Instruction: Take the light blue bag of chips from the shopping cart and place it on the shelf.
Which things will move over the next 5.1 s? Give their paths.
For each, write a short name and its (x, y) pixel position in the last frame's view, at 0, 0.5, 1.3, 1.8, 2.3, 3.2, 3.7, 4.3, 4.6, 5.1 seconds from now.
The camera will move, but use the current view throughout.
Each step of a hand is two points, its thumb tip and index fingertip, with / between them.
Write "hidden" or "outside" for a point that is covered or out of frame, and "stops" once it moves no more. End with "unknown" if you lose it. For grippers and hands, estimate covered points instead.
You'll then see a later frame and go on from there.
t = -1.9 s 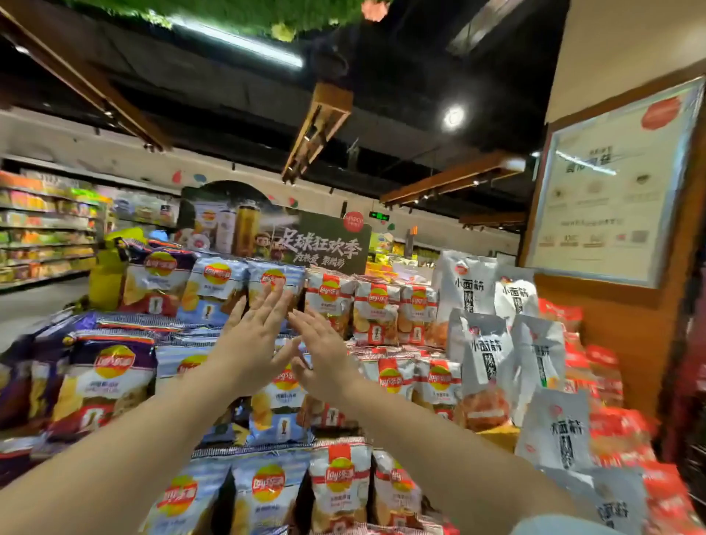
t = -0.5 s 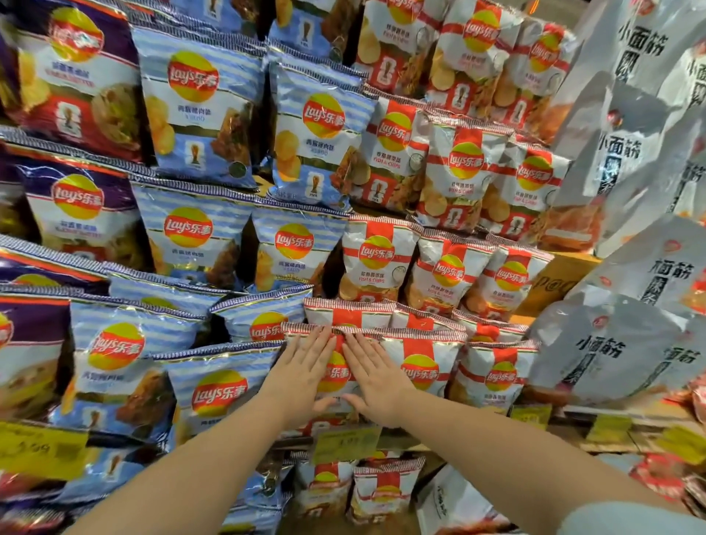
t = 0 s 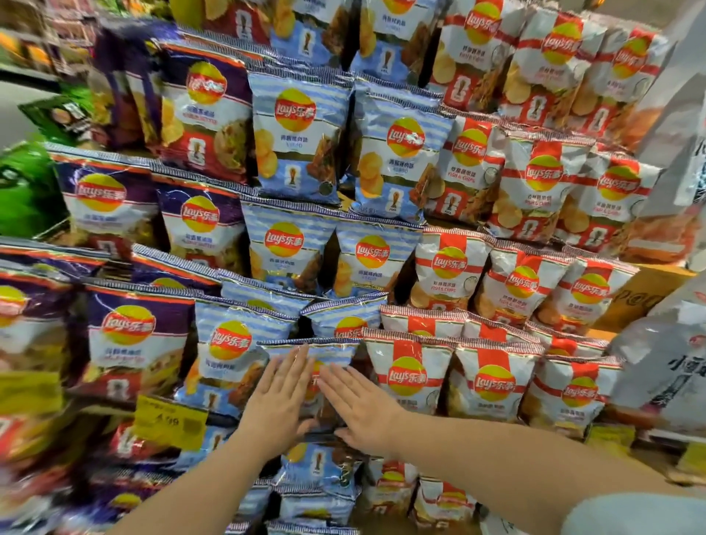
light blue striped Lay's chip bag: (345, 318) (345, 318) (345, 318) (345, 318) (345, 318) (345, 318) (345, 318) (326, 316) (330, 317) (337, 313)
left hand: (306, 445)/(307, 352) (316, 433)/(314, 339) (236, 395)/(244, 316) (216, 383)/(232, 313) (156, 377)/(176, 321) (280, 386)/(292, 331) (350, 390)/(346, 330) (355, 392)/(348, 335) (352, 400)/(351, 340) (330, 409)/(323, 336)
right hand: (332, 416)/(323, 364) (323, 403)/(318, 355) (254, 396)/(251, 343) (234, 375)/(235, 328) (211, 380)/(199, 332) (318, 413)/(323, 355) (349, 305)/(341, 277) (335, 299)/(334, 296) (334, 295)/(340, 293) (324, 334)/(327, 326)

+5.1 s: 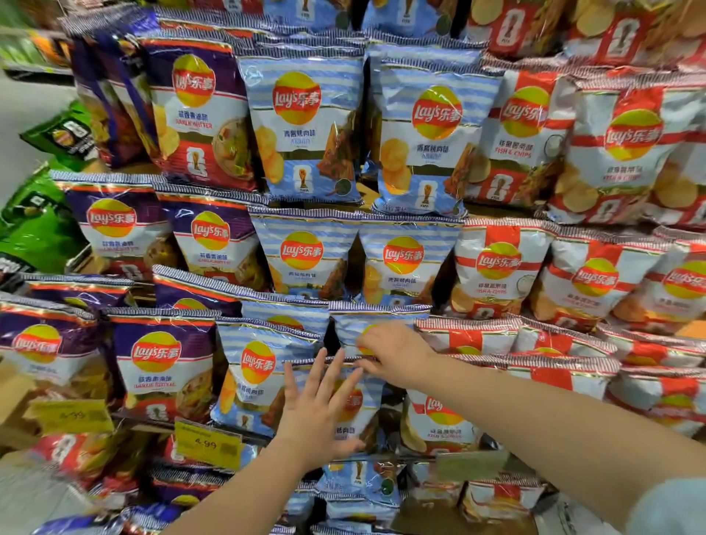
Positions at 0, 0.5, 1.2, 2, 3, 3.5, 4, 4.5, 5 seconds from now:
left hand: (365, 439)/(353, 356) (378, 452)/(370, 361) (384, 458)/(385, 368) (389, 431)/(393, 378) (277, 412)/(264, 339) (289, 411)/(305, 347) (349, 428)/(370, 376) (377, 412)/(378, 357) (305, 416)/(295, 355)
right hand: (354, 356)/(358, 343) (386, 341)/(385, 344) (373, 325)/(367, 305) (352, 311)/(359, 315) (278, 406)/(259, 367) (348, 429)/(354, 376) (438, 435)/(432, 386) (559, 438)/(530, 383) (538, 407)/(543, 394)

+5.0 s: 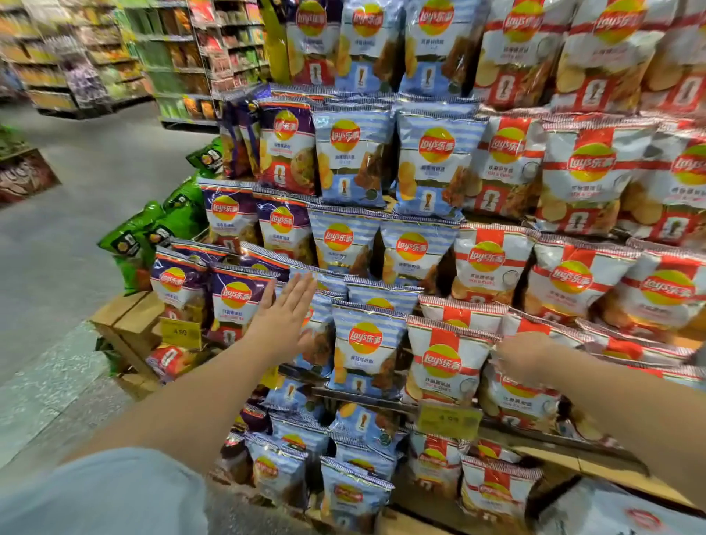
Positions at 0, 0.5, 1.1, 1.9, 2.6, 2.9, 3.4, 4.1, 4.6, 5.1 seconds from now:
left hand: (315, 322)/(312, 276) (157, 329)/(133, 271) outside outside (20, 122)/(40, 95) (75, 131)/(95, 110) (121, 177)/(138, 158) (177, 205)/(188, 182) (182, 201)/(197, 184) (168, 191)/(179, 169)
right hand: (490, 357)/(502, 355) (249, 320)/(252, 285) outside outside (15, 124)/(48, 107) (80, 134)/(104, 120) (102, 193)/(112, 183) (166, 219)/(180, 200) (158, 221)/(172, 211) (127, 226)/(138, 210)

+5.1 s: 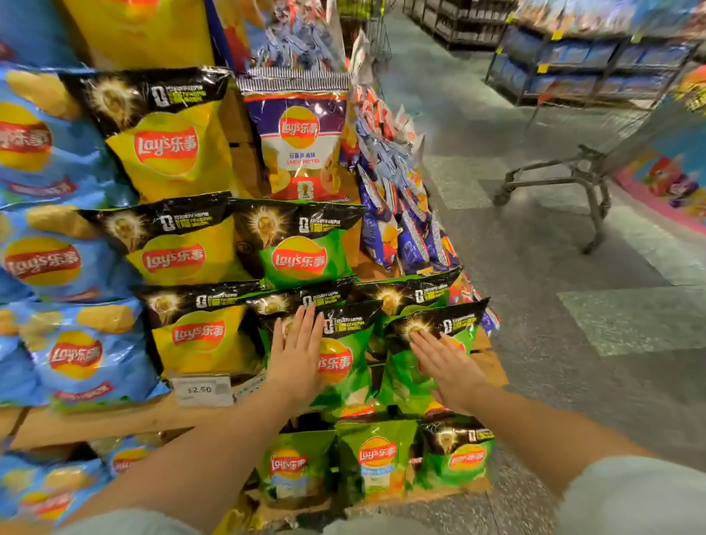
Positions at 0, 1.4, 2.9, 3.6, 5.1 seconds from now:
left hand: (328, 370)/(315, 310) (182, 315)/(157, 249) (101, 360)/(93, 307) (92, 345)/(87, 302) (142, 264)/(145, 207)
right hand: (422, 384)/(410, 339) (263, 272)/(267, 221) (174, 342)/(157, 308) (130, 337)/(131, 306) (206, 246)/(209, 206)

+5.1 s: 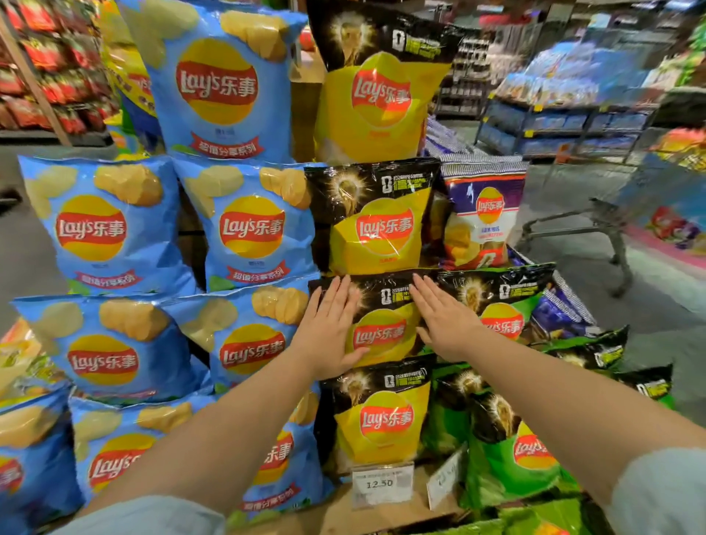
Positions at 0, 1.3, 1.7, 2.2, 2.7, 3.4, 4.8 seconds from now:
left hand: (370, 345)/(356, 285) outside outside (78, 529)/(75, 450) (139, 487)/(122, 416) (131, 422)/(106, 346) (224, 352)/(207, 294)
right hand: (413, 321)/(410, 280) outside/(318, 472) outside/(193, 489) (125, 518)/(145, 438) (144, 492)/(162, 417) (152, 416)/(137, 344) (268, 341)/(282, 289)

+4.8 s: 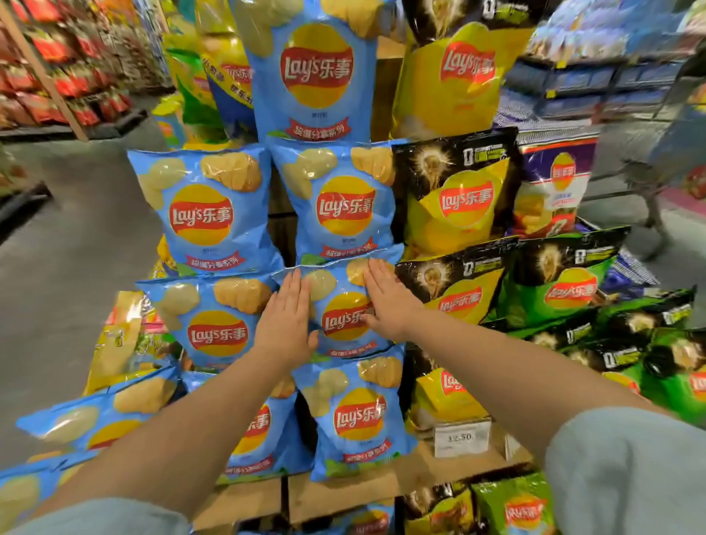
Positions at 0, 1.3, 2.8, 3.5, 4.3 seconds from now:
left hand: (322, 325)/(304, 272) (397, 400)/(381, 358) (522, 268)/(536, 167) (576, 468)/(574, 368) (603, 402)/(571, 349)
right hand: (361, 313)/(367, 264) (466, 390)/(445, 348) (534, 245)/(548, 183) (689, 448)/outside (630, 414)/(604, 359)

